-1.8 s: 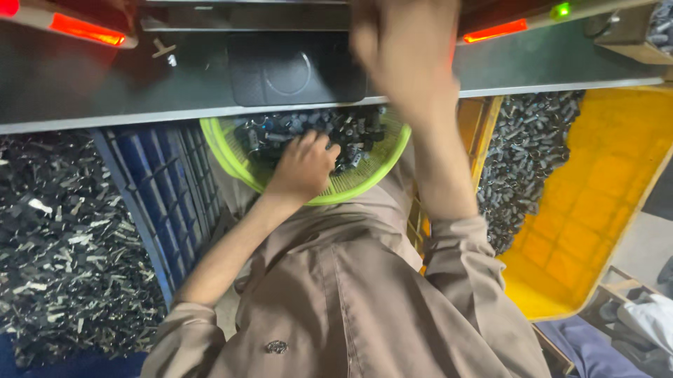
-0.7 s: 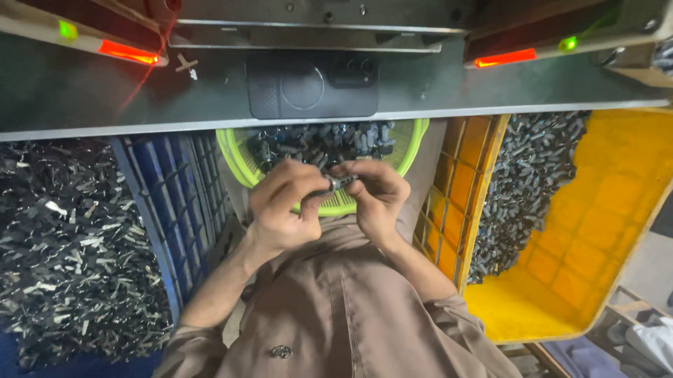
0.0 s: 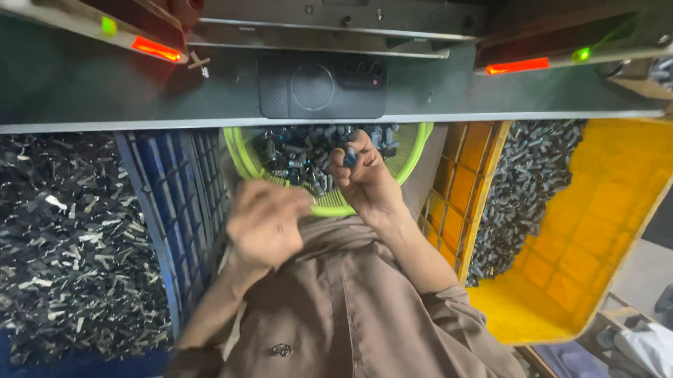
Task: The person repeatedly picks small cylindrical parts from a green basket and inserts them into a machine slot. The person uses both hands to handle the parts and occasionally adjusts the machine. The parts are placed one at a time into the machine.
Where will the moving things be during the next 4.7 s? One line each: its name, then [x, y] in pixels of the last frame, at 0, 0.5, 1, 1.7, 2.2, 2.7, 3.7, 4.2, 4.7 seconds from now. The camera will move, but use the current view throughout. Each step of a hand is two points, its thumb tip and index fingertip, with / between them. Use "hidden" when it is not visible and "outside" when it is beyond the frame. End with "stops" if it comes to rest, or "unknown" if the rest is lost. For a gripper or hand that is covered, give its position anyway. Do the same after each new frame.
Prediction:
small grey-blue cylindrical part: [350, 159] outside hidden hidden hidden hidden hidden hidden hidden
small grey-blue cylindrical part: hidden hidden [316, 174] [337, 170] hidden hidden hidden hidden hidden
left hand: [294, 205]/[303, 202] [313, 200]/[314, 195] [303, 187]/[291, 189] [304, 211]/[310, 194] [313, 191]/[316, 175] [321, 175]/[322, 171] [303, 208]/[313, 193] [267, 201]/[285, 205] [282, 198]/[296, 200]
right hand: [348, 156]/[355, 145] outside [317, 180]/[317, 159] [335, 167]/[347, 162] unknown

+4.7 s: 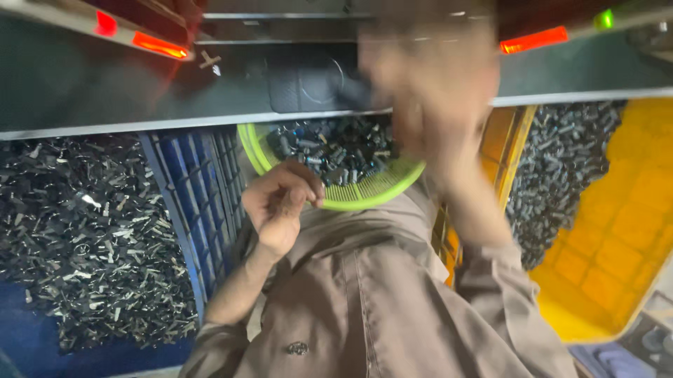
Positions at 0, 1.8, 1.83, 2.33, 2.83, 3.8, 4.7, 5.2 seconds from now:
small grey-blue cylindrical part: hidden hidden hidden hidden hidden [302, 151] [339, 151] [339, 158]
left hand: [295, 192]/[309, 193] [358, 169]/[360, 162] [356, 169]/[358, 163] [354, 177]/[362, 171] [354, 185]/[348, 180] [293, 157]/[282, 146] [317, 174]/[321, 156] [214, 220]/[232, 187]

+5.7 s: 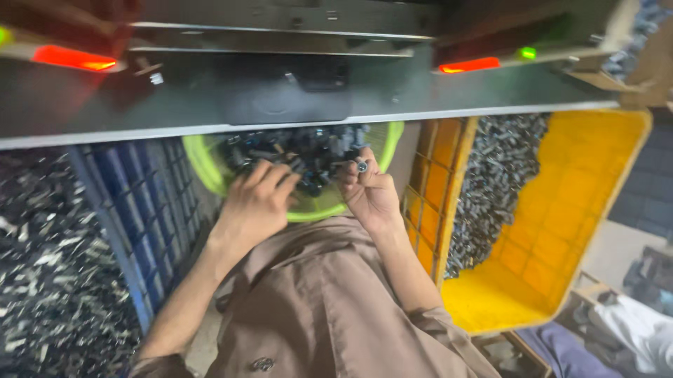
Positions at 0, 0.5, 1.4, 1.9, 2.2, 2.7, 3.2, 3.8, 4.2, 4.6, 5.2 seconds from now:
small grey-blue cylindrical part: [362, 166] [632, 75] hidden hidden hidden hidden hidden hidden hidden hidden hidden
small grey-blue cylindrical part: hidden hidden [323, 181] [326, 180] [340, 147] hidden hidden hidden hidden hidden hidden
small grey-blue cylindrical part: hidden hidden hidden hidden hidden hidden [279, 172] [312, 154] outside outside outside
left hand: [289, 198]/[296, 178] [268, 179]/[267, 174] [312, 197]/[301, 178] [308, 192]/[304, 184] [263, 185]/[263, 178] [246, 188]/[259, 193] [275, 180]/[263, 168] [187, 258]/[183, 253] outside outside [238, 155]/[236, 148]
right hand: [359, 170]/[364, 161] [620, 74]/[652, 85] [328, 176]/[334, 170] [323, 178]/[349, 168] [335, 146]/[353, 130] outside [300, 173]/[295, 168] [318, 153]/[326, 146] outside outside [328, 75]/[311, 43]

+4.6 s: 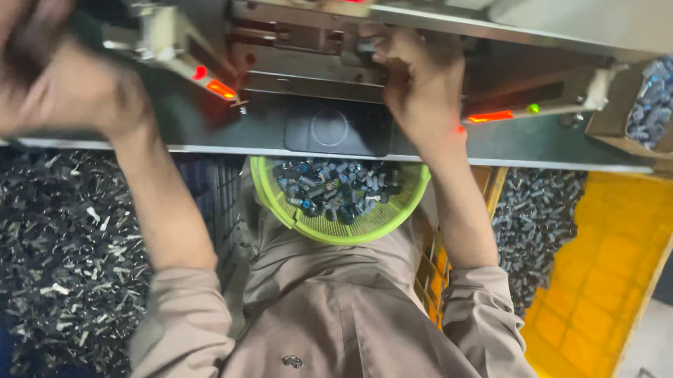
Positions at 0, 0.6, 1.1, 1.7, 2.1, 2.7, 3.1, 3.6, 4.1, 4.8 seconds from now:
left hand: [61, 20]/[22, 4] [294, 181]/[295, 175] [348, 188]/[345, 180] [332, 144]/[349, 142] [341, 72]/[341, 57] [348, 84]/[348, 73] [348, 90]/[355, 66] [344, 92]/[366, 82] [345, 199]/[353, 197] [313, 48]/[324, 33]
right hand: [394, 52]/[387, 45] [380, 123]/[371, 98] [350, 195]/[357, 189] [452, 191]/[439, 195] [419, 194]/[409, 199] [399, 189]/[392, 192] [387, 191]/[382, 194] [372, 191]/[368, 193] [373, 191]/[379, 192] [338, 199]/[340, 196]

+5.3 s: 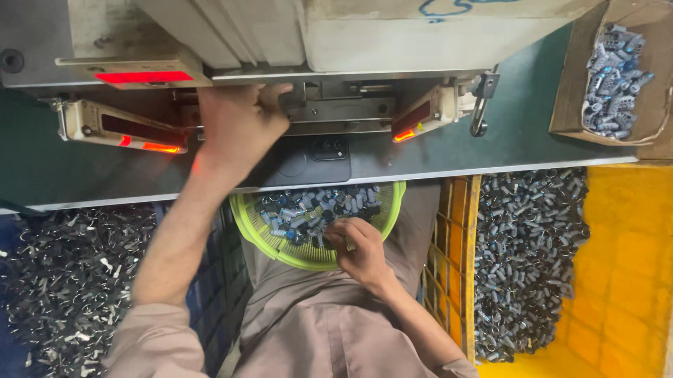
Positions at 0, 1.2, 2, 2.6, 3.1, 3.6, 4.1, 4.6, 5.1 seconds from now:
small grey-blue cylindrical part: hidden hidden hidden hidden hidden hidden [305, 222] [335, 224] [337, 195]
left hand: [280, 98]/[285, 83] [317, 98]/[313, 93] [302, 171]/[310, 174] [266, 221]/[263, 211] [73, 111]/[62, 112] [80, 107]/[71, 109] [305, 226]/[299, 213] [315, 225]/[310, 219] [248, 273]/[268, 252]
right hand: [333, 235]/[331, 232] [334, 232]/[331, 229] [350, 226]/[358, 216] [360, 219]/[360, 220] [307, 221]/[302, 208] [288, 219]/[292, 203] [329, 232]/[323, 227] [336, 228]/[355, 220] [338, 199]/[355, 182]

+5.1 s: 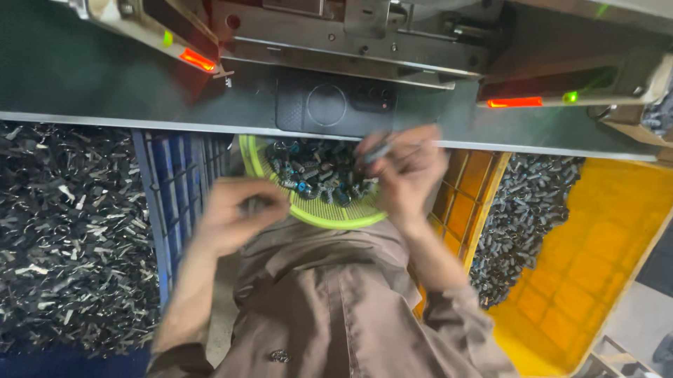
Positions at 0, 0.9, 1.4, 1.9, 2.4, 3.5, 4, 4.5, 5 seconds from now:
small grey-blue cylindrical part: hidden [320, 176] [359, 183] [391, 71] hidden hidden hidden hidden hidden
small grey-blue cylindrical part: hidden hidden hidden hidden hidden [366, 193] [345, 220] [351, 202] [387, 147]
left hand: [265, 227]/[282, 204] [310, 186]/[308, 177] [341, 197]/[343, 190] [301, 169]/[300, 168] [295, 181]/[291, 178] [326, 211]/[316, 200] [333, 210]/[337, 216] [339, 203]/[338, 202] [306, 191]/[302, 196]
right hand: [375, 157]/[399, 140] [325, 210]/[331, 185] [360, 183]/[378, 176] [399, 80]/[421, 71] unknown

